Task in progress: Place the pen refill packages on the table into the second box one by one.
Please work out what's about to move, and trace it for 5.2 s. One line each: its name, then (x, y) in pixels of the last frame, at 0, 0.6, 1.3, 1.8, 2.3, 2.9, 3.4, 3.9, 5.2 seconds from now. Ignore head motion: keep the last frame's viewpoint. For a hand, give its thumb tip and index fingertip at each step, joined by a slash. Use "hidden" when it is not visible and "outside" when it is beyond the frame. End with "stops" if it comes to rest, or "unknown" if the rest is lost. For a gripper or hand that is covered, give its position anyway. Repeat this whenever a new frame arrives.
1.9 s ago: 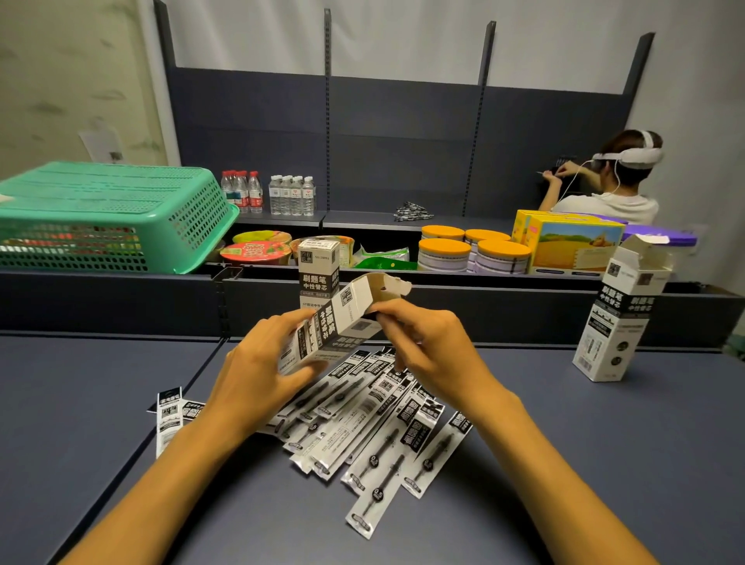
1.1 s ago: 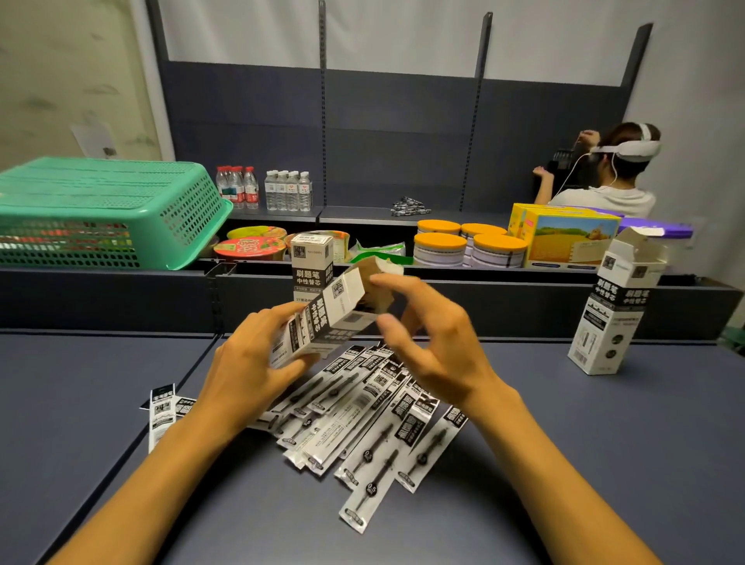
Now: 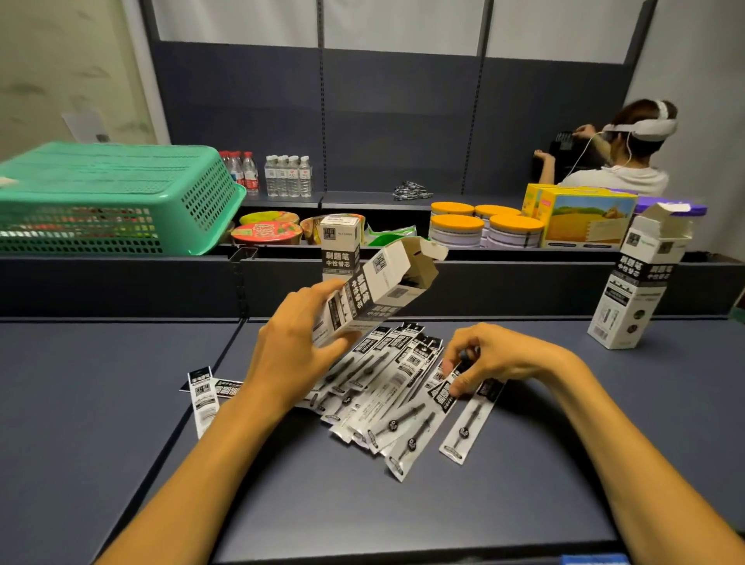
bunch of pen refill packages: (419, 423) (441, 358) (504, 253) (493, 242) (464, 270) (454, 280) (434, 290) (430, 281) hidden
right hand: (448, 393)/(446, 377) (457, 326)/(464, 321) (532, 231)/(534, 219) (531, 222)/(537, 206) (434, 277)/(434, 258) (426, 286)/(411, 272) (414, 298)/(394, 282) (416, 300)/(413, 289) (426, 292)/(425, 247)

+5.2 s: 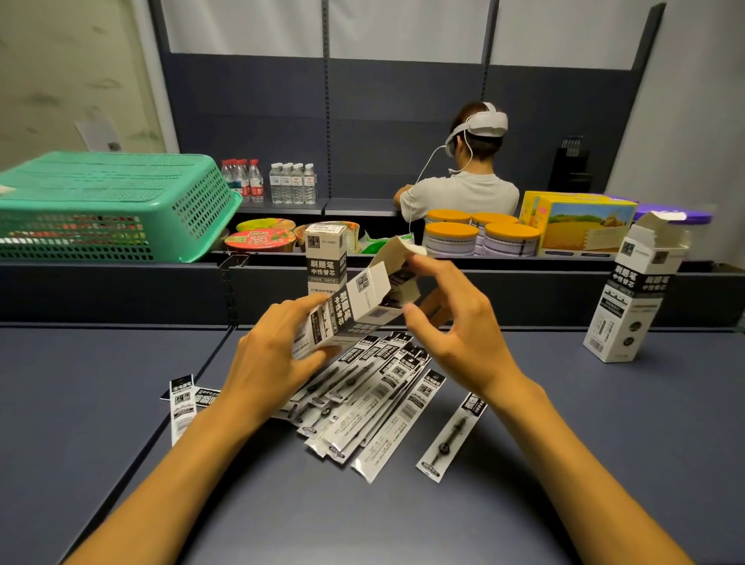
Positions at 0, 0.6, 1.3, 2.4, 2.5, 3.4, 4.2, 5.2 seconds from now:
bunch of pen refill packages: (455, 431) (455, 431) (456, 426) (396, 442) (401, 443) (410, 444) (415, 452) (466, 283)
right hand: (405, 302)/(405, 256) (449, 277)/(440, 264) (476, 408)/(467, 378) (440, 414)/(439, 397) (442, 404)/(440, 391) (442, 438)/(431, 416) (454, 449)/(430, 409) (489, 296)/(487, 280)

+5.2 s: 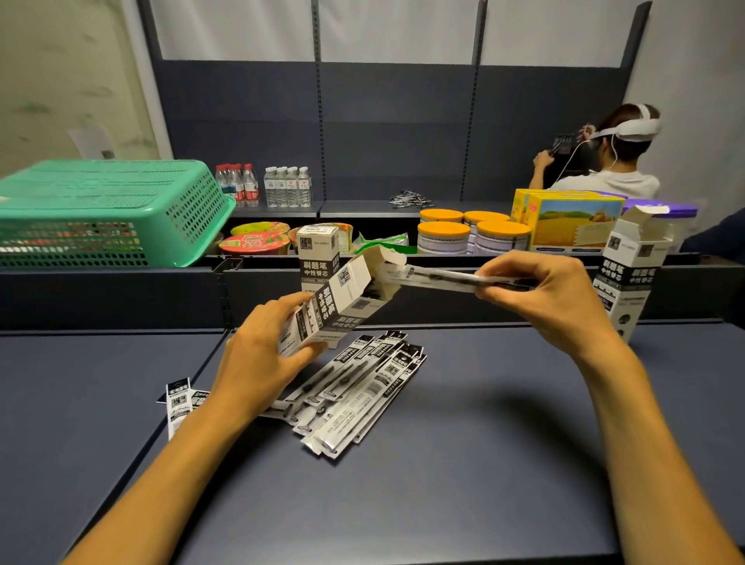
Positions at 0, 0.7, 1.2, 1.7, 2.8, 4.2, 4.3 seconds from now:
bunch of pen refill packages: (454, 280) (404, 281) (403, 299) hidden hidden hidden hidden
right hand: (478, 292)/(475, 276) (398, 296)/(404, 250) (384, 304)/(379, 287) (384, 300)/(367, 289) (366, 318)/(351, 299) (390, 382)/(382, 360) (389, 380)/(381, 359)

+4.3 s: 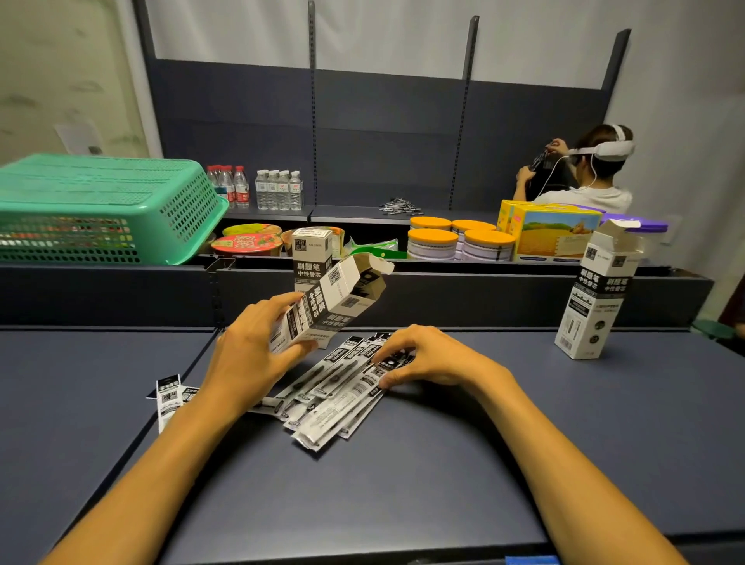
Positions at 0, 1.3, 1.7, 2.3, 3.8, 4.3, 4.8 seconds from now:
bunch of pen refill packages: (347, 398) (346, 383) (347, 386) (359, 397) (423, 281) (396, 290) (399, 289)
single pen refill package: hidden (337, 407) (347, 409) (390, 429) stops
right hand: (378, 379)/(370, 359) (386, 359)/(379, 355) (393, 369)/(385, 357) (386, 402)/(382, 375) (447, 286)/(445, 273) (397, 298)/(395, 283) (398, 297)/(397, 282)

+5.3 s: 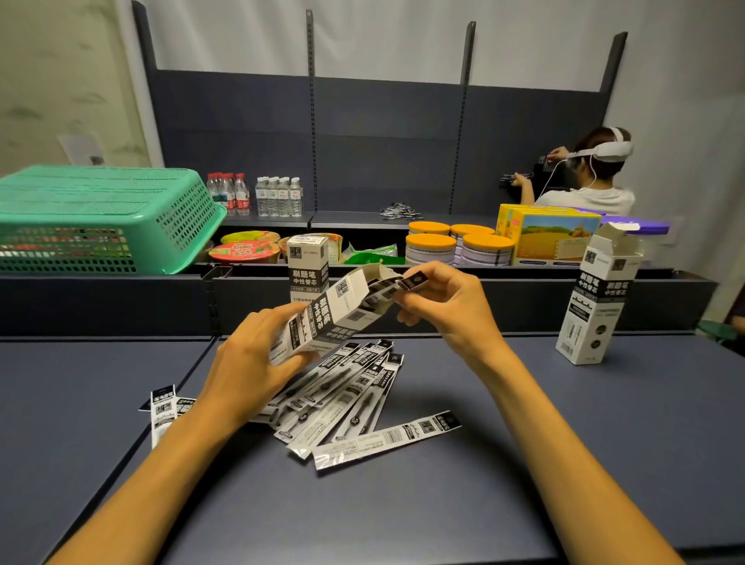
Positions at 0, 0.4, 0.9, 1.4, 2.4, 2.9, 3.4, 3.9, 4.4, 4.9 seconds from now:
bunch of pen refill packages: (393, 288) (383, 291) (373, 283) (375, 295) (377, 279) (379, 277) (380, 302) hidden hidden hidden
right hand: (398, 297)/(399, 280) (368, 305)/(392, 284) (380, 299)/(401, 284) (358, 321)/(358, 295) (379, 302)/(386, 260) (377, 298)/(391, 255) (367, 308)/(372, 297) (361, 322)/(352, 305) (365, 314)/(360, 283) (389, 347)/(388, 344)

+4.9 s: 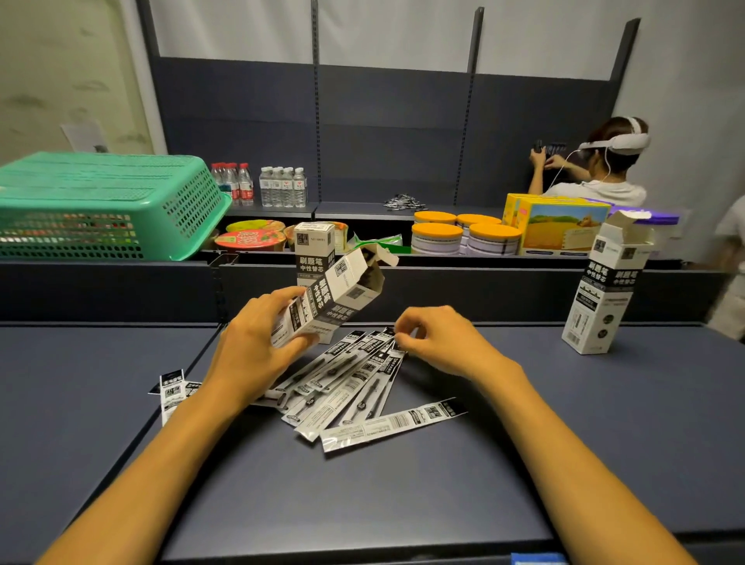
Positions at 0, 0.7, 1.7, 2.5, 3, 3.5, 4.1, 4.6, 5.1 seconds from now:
bunch of pen refill packages: (335, 372) (341, 364) (347, 362) (346, 361) (344, 358) (371, 336) (443, 257) (440, 248) (438, 249)
right hand: (395, 334)/(394, 332) (385, 350)/(374, 331) (388, 353)/(382, 348) (380, 361)/(374, 348) (380, 347)/(374, 347) (406, 309)/(401, 308) (483, 236)/(474, 242) (490, 232)/(481, 243) (491, 231)/(485, 232)

